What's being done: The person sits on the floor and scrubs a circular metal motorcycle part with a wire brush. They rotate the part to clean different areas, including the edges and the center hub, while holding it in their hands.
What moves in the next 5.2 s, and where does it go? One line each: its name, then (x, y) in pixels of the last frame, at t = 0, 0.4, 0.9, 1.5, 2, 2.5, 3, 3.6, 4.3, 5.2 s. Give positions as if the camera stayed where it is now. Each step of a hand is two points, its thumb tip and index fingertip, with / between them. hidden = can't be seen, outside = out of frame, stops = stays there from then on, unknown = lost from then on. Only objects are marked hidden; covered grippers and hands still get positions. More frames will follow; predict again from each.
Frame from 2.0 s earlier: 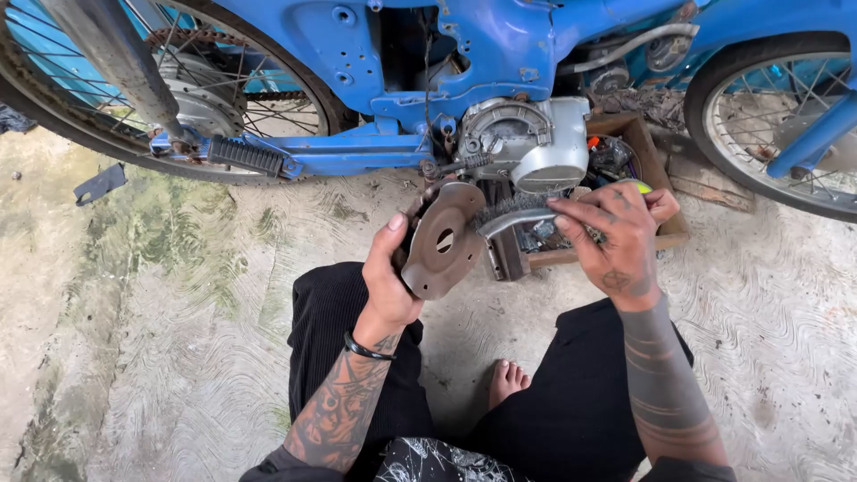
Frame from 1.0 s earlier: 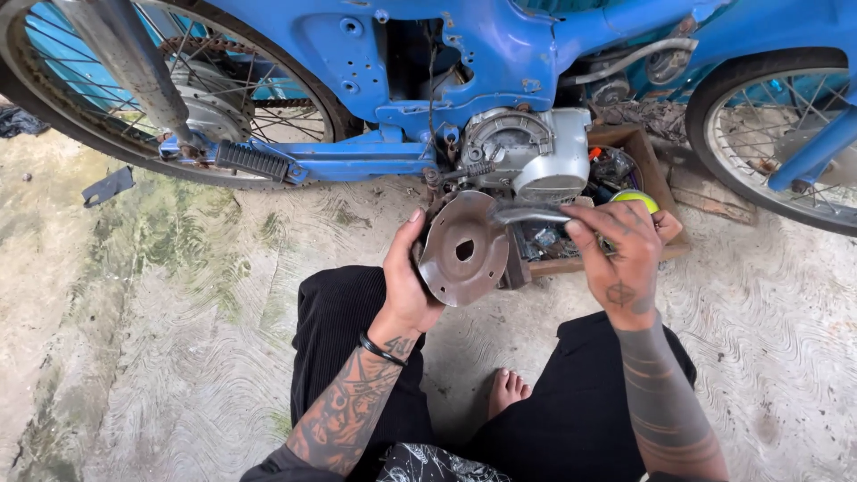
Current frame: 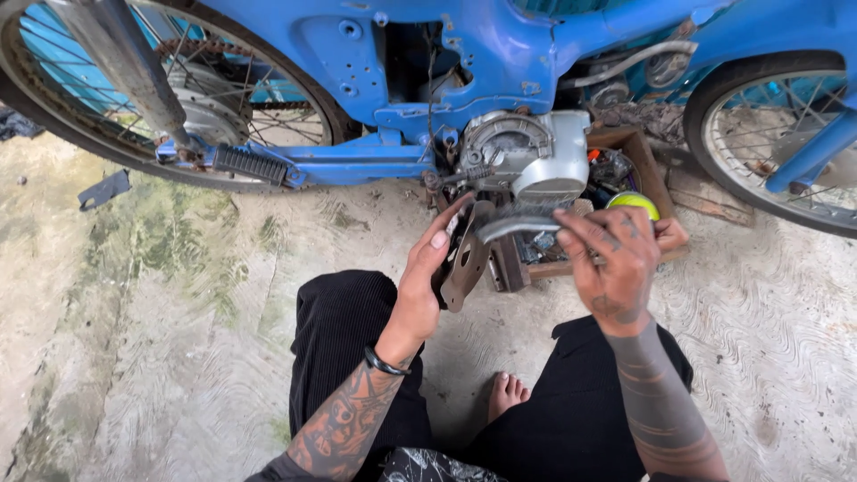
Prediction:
wire brush: (538, 221) (539, 221) (539, 223) (582, 194) (568, 205) (558, 213) (522, 256) (524, 239) (505, 259) (507, 254)
left hand: (444, 231)/(469, 189) (444, 235)/(472, 192) (443, 235)/(475, 194) (402, 226)/(436, 212) (415, 223)/(451, 209) (430, 224)/(468, 209) (445, 222)/(485, 213) (438, 218)/(478, 215) (441, 222)/(481, 218) (442, 218)/(486, 214)
right hand: (556, 227)/(551, 206) (557, 228)/(555, 210) (558, 230)/(556, 209) (604, 201)/(593, 195) (589, 209)/(582, 198) (577, 215)/(573, 202) (542, 259)/(538, 238) (544, 245)/(539, 224) (530, 261)/(521, 246) (522, 257)/(521, 239)

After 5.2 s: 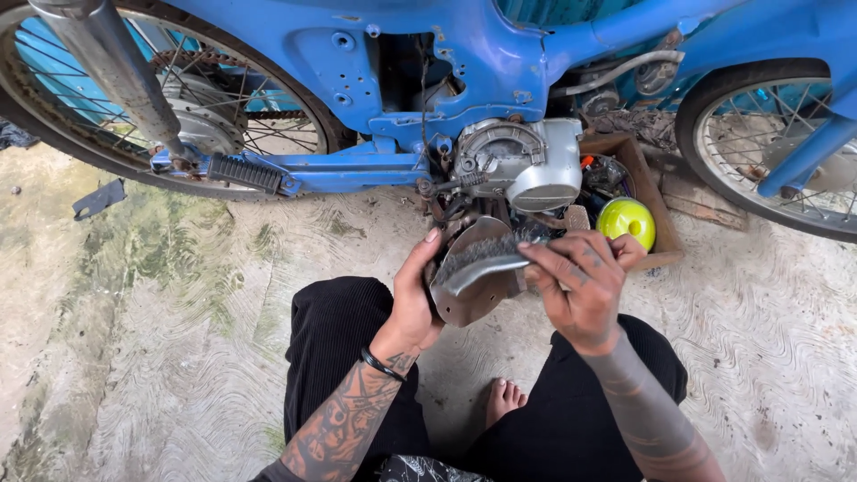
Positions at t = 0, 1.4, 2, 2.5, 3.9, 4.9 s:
wire brush: (505, 260) (508, 261) (511, 257) (513, 254) (522, 230) (493, 269)
left hand: (440, 224)/(484, 220) (442, 226)/(486, 224) (436, 232)/(473, 227) (437, 231)/(474, 226) (427, 224)/(465, 214) (425, 224)/(463, 217)
right hand: (520, 263)/(519, 245) (522, 264)/(522, 249) (530, 261)/(528, 243) (532, 257)/(525, 242) (535, 240)/(534, 223) (505, 271)/(504, 257)

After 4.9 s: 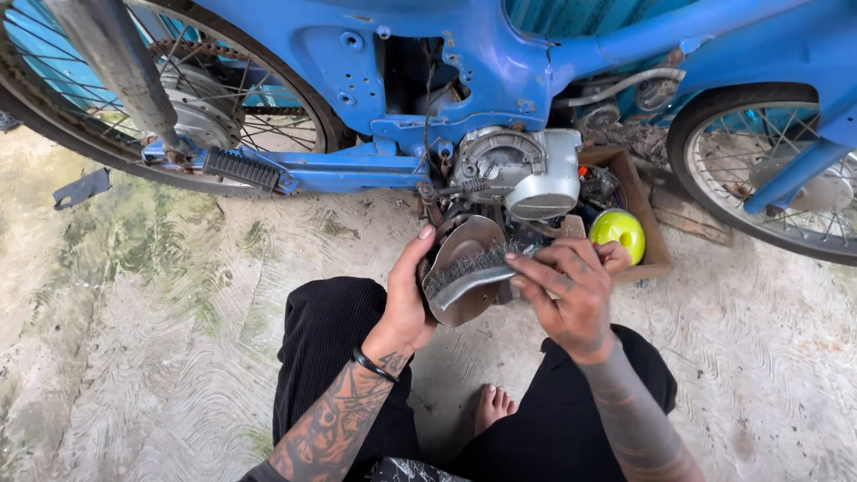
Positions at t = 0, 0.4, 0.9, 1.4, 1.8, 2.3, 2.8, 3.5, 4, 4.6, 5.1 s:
wire brush: (493, 269) (514, 243) (497, 267) (503, 265) (510, 257) (503, 266) (530, 239) (502, 265) (528, 235) (525, 235) (510, 259)
left hand: (426, 222)/(463, 217) (428, 221)/(465, 217) (433, 222)/(469, 221) (442, 228)/(476, 219) (437, 226)/(474, 221) (438, 228)/(472, 221) (445, 228)/(480, 225) (433, 224)/(466, 221) (438, 222)/(471, 221) (437, 221)/(473, 219) (439, 229)/(472, 224)
right hand: (504, 271)/(503, 257) (529, 248)/(527, 232) (518, 268)/(512, 250) (521, 269)/(518, 249) (523, 260)/(521, 240) (523, 268)/(519, 249) (538, 250)/(537, 229) (519, 271)/(517, 251) (536, 244)/(535, 225) (539, 239)/(535, 223) (531, 263)/(527, 247)

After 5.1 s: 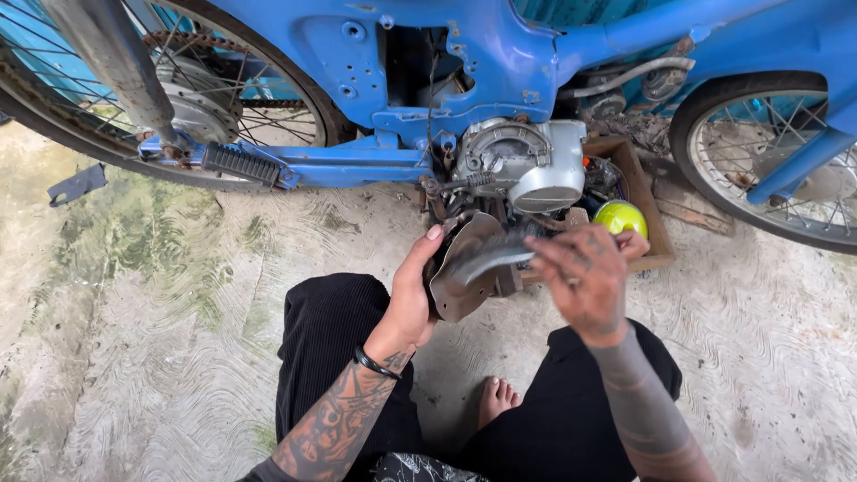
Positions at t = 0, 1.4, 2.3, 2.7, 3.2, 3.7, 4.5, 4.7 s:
round rusty metal motorcycle plate: (465, 266) (442, 241) (463, 254) (455, 252) (438, 243) (430, 244) (407, 240) (425, 242)
wire brush: (512, 253) (519, 229) (505, 239) (508, 248) (496, 262) (509, 239) (496, 239) (481, 270)
left hand: (440, 223)/(473, 218) (406, 209)/(437, 187) (421, 232)/(448, 205) (406, 226)/(439, 202) (388, 229)/(417, 196) (385, 238)/(415, 189) (351, 249)/(374, 189) (366, 242)/(390, 207)
right hand: (533, 257)/(529, 241) (533, 232)/(533, 222) (519, 239)/(515, 225) (525, 251)/(520, 238) (511, 263)/(507, 250) (523, 245)/(521, 227) (512, 244)/(509, 231) (497, 277)/(488, 257)

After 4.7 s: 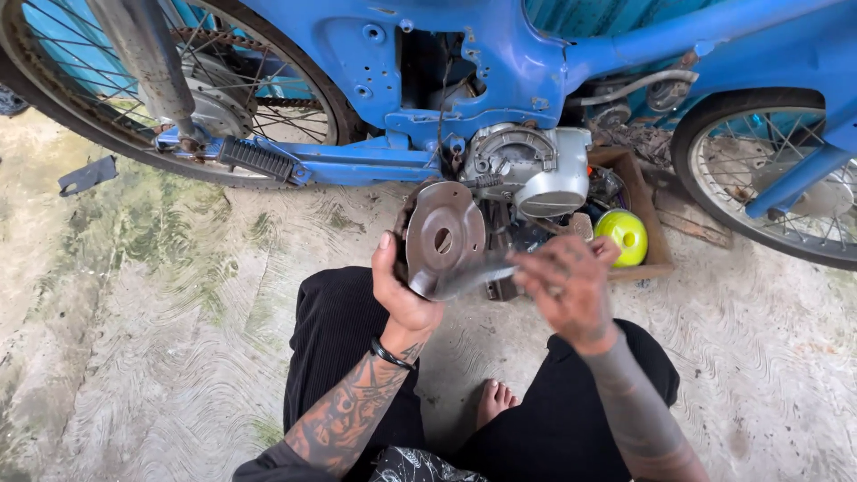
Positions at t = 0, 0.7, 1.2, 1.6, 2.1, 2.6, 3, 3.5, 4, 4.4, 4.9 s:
round rusty metal motorcycle plate: (442, 240) (454, 243) (457, 248) (462, 251) (469, 252) (477, 258) (482, 264) (482, 264) (483, 265) stops
wire brush: (495, 269) (538, 228) (531, 237) (538, 237) (558, 221) (557, 223) (551, 232) (545, 239) (543, 236) (547, 230) (551, 234)
left hand: (384, 237)/(408, 204) (408, 225)/(437, 190) (420, 227)/(449, 192) (409, 217)/(448, 207) (425, 217)/(462, 207) (444, 222)/(480, 209) (449, 228)/(482, 213) (443, 229)/(479, 212) (448, 228)/(482, 215) (450, 222)/(484, 213) (453, 223)/(486, 217)
right hand: (512, 276)/(503, 257) (552, 234)/(549, 220) (546, 240)/(545, 228) (551, 238)/(554, 228) (568, 225)/(571, 211) (566, 226)/(570, 216) (562, 236)/(565, 227) (555, 240)/(557, 228) (563, 235)/(562, 229) (564, 230)/(565, 227) (571, 232)/(569, 225)

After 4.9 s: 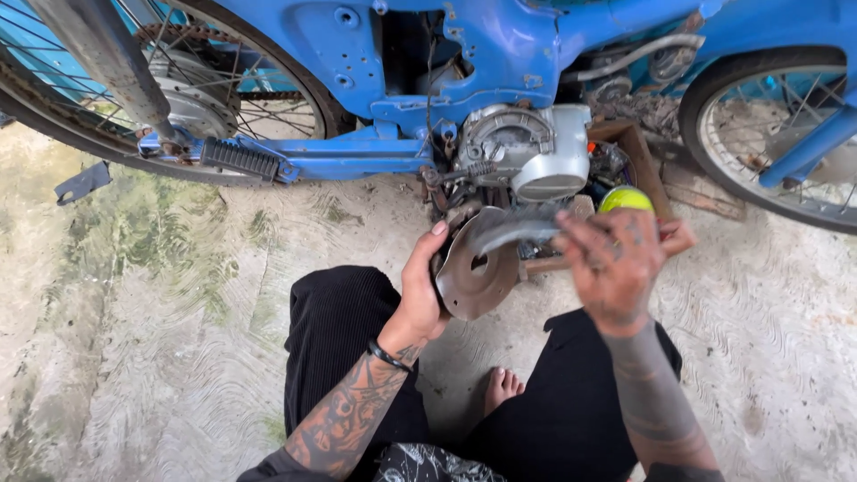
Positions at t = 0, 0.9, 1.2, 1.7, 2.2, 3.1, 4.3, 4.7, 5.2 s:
wire brush: (540, 228) (507, 265) (508, 261) (503, 267) (521, 242) (499, 267) (539, 229) (507, 264) (531, 246)
right hand: (559, 225)/(558, 218) (519, 265)/(517, 253) (527, 260)/(526, 247) (514, 268)/(514, 253) (531, 247)/(533, 233) (515, 269)/(514, 248) (557, 226)/(558, 220) (522, 266)/(518, 251) (547, 244)/(547, 235)

